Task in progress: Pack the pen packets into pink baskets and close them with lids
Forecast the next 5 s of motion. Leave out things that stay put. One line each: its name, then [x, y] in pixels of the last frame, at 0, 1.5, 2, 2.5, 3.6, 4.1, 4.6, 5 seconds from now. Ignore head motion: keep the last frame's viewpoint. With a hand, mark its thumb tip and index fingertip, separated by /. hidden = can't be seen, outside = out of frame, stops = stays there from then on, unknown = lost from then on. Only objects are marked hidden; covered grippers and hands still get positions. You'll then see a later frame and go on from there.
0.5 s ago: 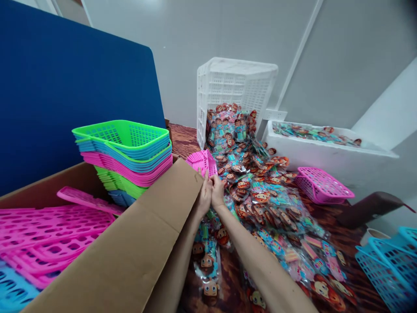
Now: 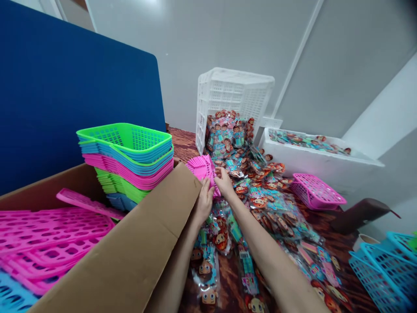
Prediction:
pink plastic basket: [211, 174] [260, 188] outside outside outside stops
stack of nested pink baskets: [199, 170] [196, 170] [191, 166] [185, 161] stops
bunch of pen packets: hidden hidden hidden hidden [206, 212] [218, 196] [225, 292] [229, 294]
left hand: [212, 188]/[212, 178] [207, 185]/[200, 178] unknown
right hand: [215, 177]/[212, 172] [276, 160]/[280, 146] outside outside [204, 221]/[213, 205] [217, 210]/[219, 203] outside/[230, 283] outside/[236, 264]

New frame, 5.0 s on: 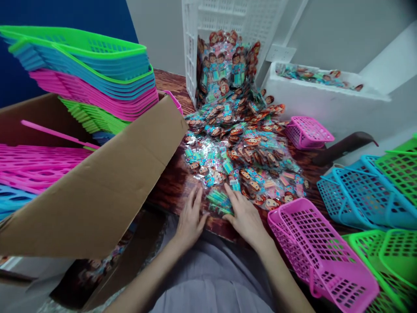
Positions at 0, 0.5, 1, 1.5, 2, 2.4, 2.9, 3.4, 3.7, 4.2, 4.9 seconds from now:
bunch of pen packets: [218, 203] [221, 208] [214, 221] [209, 216] [212, 226] [216, 225] [217, 228] [219, 226] [217, 231] [220, 232] [221, 234]
left hand: [205, 211]/[203, 190] [211, 213]/[212, 207] [203, 218]/[211, 214] [201, 220]/[203, 203] [205, 219]/[202, 222] [206, 222]/[215, 217] [206, 224]/[210, 223] [206, 223]/[216, 218] [206, 225]/[214, 223] [204, 224]/[218, 218] [205, 224]/[219, 220]
right hand: [228, 213]/[225, 185] [236, 219]/[232, 204] [226, 227]/[218, 217] [225, 225]/[219, 217] [229, 207]/[223, 204] [223, 213]/[220, 214] [227, 217]/[224, 217] [232, 213]/[226, 209] [226, 220]/[223, 218] [232, 210]/[230, 206] [237, 211]/[235, 212]

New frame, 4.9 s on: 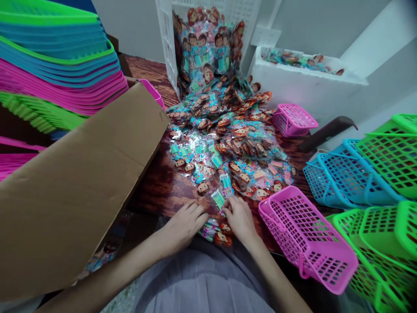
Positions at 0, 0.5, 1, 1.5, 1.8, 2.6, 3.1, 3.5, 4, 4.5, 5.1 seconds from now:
bunch of pen packets: [212, 231] [211, 236] [210, 228] [205, 233] [203, 227] [198, 223] [199, 222] stops
pen packet with red-haired girl card: [226, 184] [226, 184] [223, 189] [198, 218] hidden hidden hidden hidden hidden hidden hidden
packet of teal pens: hidden hidden hidden hidden hidden hidden [213, 161] [210, 183] [211, 200] [200, 202] hidden
packet of green pens: hidden hidden hidden hidden hidden hidden hidden [200, 170] [200, 170] [201, 181] [202, 192]
left hand: [195, 224]/[210, 217] [196, 223]/[204, 224] [193, 222]/[208, 216] [194, 225]/[202, 220] [186, 225]/[203, 212] [184, 217]/[191, 214] [180, 221]/[195, 211] [181, 220]/[193, 214] [192, 226]/[197, 211] [192, 223]/[193, 216] [187, 223]/[198, 216]
right hand: [228, 205]/[225, 207] [228, 225]/[223, 227] [228, 200]/[228, 195] [215, 217]/[209, 218] [200, 171]/[201, 174] [209, 208]/[207, 206] [213, 169]/[215, 160] [215, 187]/[213, 176] [223, 194]/[212, 185] [207, 201]/[201, 200] [213, 194]/[212, 192]

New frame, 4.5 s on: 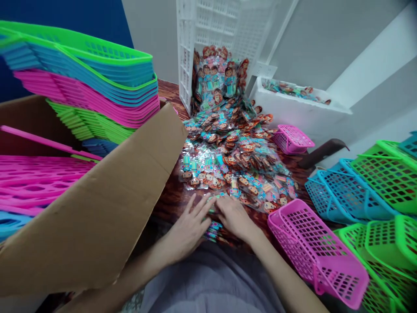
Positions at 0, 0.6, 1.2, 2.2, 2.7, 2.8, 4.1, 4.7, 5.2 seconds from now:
bunch of pen packets: [215, 231] [216, 232] [217, 236] [219, 235] [219, 235] [218, 232] [206, 230] [204, 228] [206, 226]
packet of green pens: [215, 190] [216, 202] hidden hidden hidden hidden hidden hidden hidden
packet of blue pens: [220, 161] [220, 161] [220, 161] [220, 161] [220, 168] [214, 185] hidden hidden hidden
left hand: [206, 232]/[207, 225] [201, 233]/[212, 225] [200, 233]/[216, 220] [202, 238]/[221, 221] [203, 239]/[220, 222] [202, 237]/[218, 220] [194, 235]/[205, 219] [195, 237]/[203, 220] [194, 233]/[210, 209]
right hand: [220, 211]/[214, 210] [224, 205]/[223, 202] [234, 210]/[231, 211] [230, 192]/[229, 198] [221, 177]/[224, 172] [226, 191]/[222, 186] [214, 216]/[216, 217] [184, 168]/[194, 160] [223, 203]/[216, 195]

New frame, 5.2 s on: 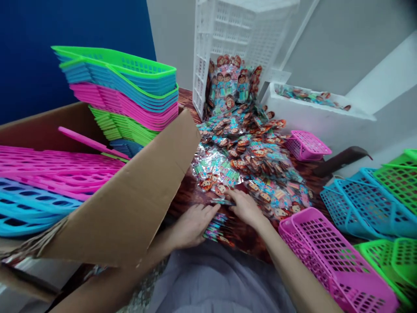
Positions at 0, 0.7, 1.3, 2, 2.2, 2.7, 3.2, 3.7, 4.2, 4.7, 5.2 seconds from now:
bunch of pen packets: [216, 227] [218, 227] [216, 230] [216, 230] [216, 230] [218, 228] [217, 225] [215, 229] [218, 221] [214, 221] [207, 211]
left hand: [205, 233]/[221, 211] [209, 235]/[218, 217] [207, 239]/[215, 219] [208, 237]/[217, 218] [209, 237]/[220, 214] [209, 238]/[217, 216] [211, 236]/[219, 212] [208, 234]/[218, 212] [212, 226]/[220, 212] [210, 232]/[216, 195] [206, 223]/[204, 187]
right hand: [233, 207]/[226, 198] [228, 212]/[217, 208] [201, 172]/[204, 165] [208, 191]/[206, 181] [217, 199]/[214, 195] [217, 203]/[216, 205] [206, 172]/[206, 169] [193, 169]/[191, 167] [223, 200]/[221, 197] [217, 204]/[212, 203] [209, 234]/[209, 194]

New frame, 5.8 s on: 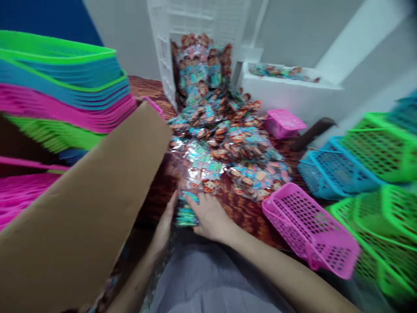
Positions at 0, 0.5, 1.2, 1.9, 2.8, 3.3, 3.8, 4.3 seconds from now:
pink plastic basket: [310, 230] [310, 230] [294, 215] [308, 231] [308, 227] [307, 224] [308, 224] [314, 234]
bunch of pen packets: [188, 210] [191, 205] [334, 221] [288, 225] [287, 218] stops
left hand: [168, 201]/[177, 191] [167, 194]/[177, 188] [285, 206]/[277, 182] [268, 209]/[276, 191] [267, 208]/[277, 190] [269, 205]/[277, 190] [268, 207]/[278, 190] [271, 211]/[280, 191]
right hand: [195, 227]/[186, 197] [197, 222]/[195, 188] [339, 219]/[322, 194] [291, 210]/[284, 210] [289, 215]/[278, 206] [310, 238]/[291, 211] [303, 237]/[282, 204] [286, 234]/[284, 243]

